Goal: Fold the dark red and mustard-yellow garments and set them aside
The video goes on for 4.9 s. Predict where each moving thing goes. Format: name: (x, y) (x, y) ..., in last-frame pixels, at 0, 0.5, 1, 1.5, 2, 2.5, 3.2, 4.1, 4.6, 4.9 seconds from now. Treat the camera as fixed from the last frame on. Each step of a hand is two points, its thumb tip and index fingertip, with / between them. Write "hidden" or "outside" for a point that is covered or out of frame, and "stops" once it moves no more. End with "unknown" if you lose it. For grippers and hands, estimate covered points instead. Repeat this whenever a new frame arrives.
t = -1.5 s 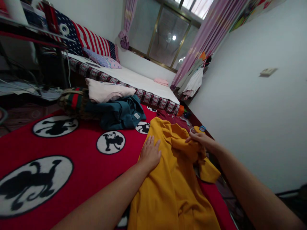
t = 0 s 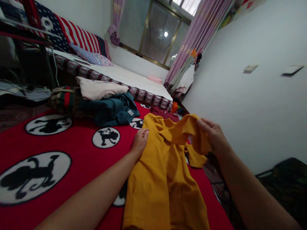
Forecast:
mustard-yellow coat: hidden (162, 166) (160, 163) (158, 160) (162, 165) (164, 165) (165, 163) (160, 163) stops
left hand: (147, 132)/(150, 131) (152, 134)/(152, 133) (157, 145)/(158, 146) (153, 146)/(152, 146) (149, 141)/(155, 134) (149, 140)/(153, 133) (151, 141)/(154, 140) (162, 127)/(159, 128) (165, 121)/(163, 122) (160, 121)/(158, 122)

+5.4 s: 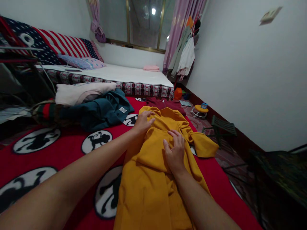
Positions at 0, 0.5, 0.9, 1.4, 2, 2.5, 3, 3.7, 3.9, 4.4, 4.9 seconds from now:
mustard-yellow coat: (159, 160) (160, 163) (161, 159) (161, 161) (160, 168) (162, 162) (165, 155) (164, 151) stops
left hand: (154, 119)/(155, 116) (146, 170)/(149, 160) (147, 169)/(150, 159) (143, 161)/(148, 158) (147, 185)/(146, 184) (155, 158)/(155, 145) (157, 162)/(157, 149) (157, 162)/(157, 152) stops
right hand: (166, 140)/(167, 133) (154, 147)/(153, 147) (160, 178)/(169, 188) (171, 178)/(171, 174) (174, 182)/(171, 184) (163, 155)/(161, 157) (157, 115)/(158, 114) (156, 112)/(155, 111) (156, 117)/(157, 115) (157, 118)/(157, 115) (158, 108)/(158, 107)

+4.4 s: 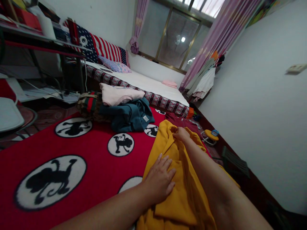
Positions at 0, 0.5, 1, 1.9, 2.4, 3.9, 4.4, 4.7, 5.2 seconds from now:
mustard-yellow coat: (177, 172) (178, 173) (178, 174) (176, 171) (178, 173) (182, 189) (181, 188) stops
left hand: (176, 184)/(175, 173) (176, 184)/(175, 173) (176, 185)/(176, 172) (176, 184)/(175, 173) (175, 184)/(175, 166) (159, 159)/(163, 150) (164, 168)/(170, 163) (165, 168)/(170, 163) (166, 169)/(169, 165)
right hand: (175, 135)/(175, 133) (180, 127)/(179, 126) (166, 129)/(164, 123) (175, 120)/(174, 119) (167, 127)/(166, 124) (247, 166)/(231, 161) unknown

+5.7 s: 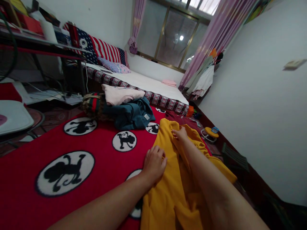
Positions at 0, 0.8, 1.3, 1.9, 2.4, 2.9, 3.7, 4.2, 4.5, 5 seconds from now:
mustard-yellow coat: (177, 172) (171, 169) (173, 172) (181, 173) (184, 184) (184, 185) (184, 185) (182, 183) (182, 183) (181, 185)
left hand: (165, 158)/(164, 157) (152, 146)/(152, 145) (152, 149)/(155, 144) (153, 157)/(163, 159) (134, 211)/(140, 229) (164, 200)/(173, 189) (164, 199)/(171, 190) (164, 198)/(171, 190) (163, 199)/(171, 190) (144, 148)/(146, 144)
right hand: (172, 130)/(177, 128) (170, 122)/(170, 121) (167, 129)/(165, 125) outside/(159, 212) outside (238, 196)/(232, 199) (224, 207)/(216, 194) (303, 195)/outside unknown

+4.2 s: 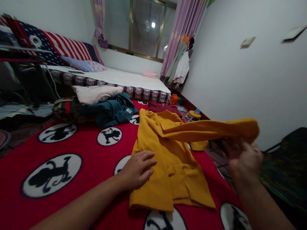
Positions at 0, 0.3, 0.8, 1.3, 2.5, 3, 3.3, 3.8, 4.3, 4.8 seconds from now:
mustard-yellow coat: (167, 157) (165, 156) (162, 156) (157, 158) (162, 151) (162, 151) (163, 153) (163, 153) (166, 153) (166, 153)
left hand: (152, 171)/(157, 163) (151, 172)/(157, 164) (126, 136)/(129, 133) (139, 140)/(139, 134) (165, 124)/(159, 122) (154, 112)/(152, 113) (154, 115)/(150, 113) (137, 151)/(149, 146) (141, 193)/(153, 176) (148, 181)/(150, 178)

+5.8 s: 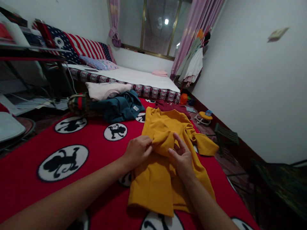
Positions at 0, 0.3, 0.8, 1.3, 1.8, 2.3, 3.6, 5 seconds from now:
mustard-yellow coat: (168, 155) (167, 155) (166, 154) (166, 154) (166, 154) (166, 154) (166, 160) (164, 159)
left hand: (152, 144)/(152, 145) (148, 155)/(145, 157) (154, 146)/(155, 140) (146, 134)/(149, 129) (145, 163)/(144, 152) (152, 155)/(151, 154) (154, 151)/(159, 142) (152, 111)/(153, 114)
right hand: (169, 148)/(174, 133) (169, 153)/(166, 142) (169, 160)/(167, 159) (171, 147)/(171, 142) (164, 159)/(159, 157) (171, 161)/(165, 161) (166, 112)/(168, 101) (199, 169)/(195, 166)

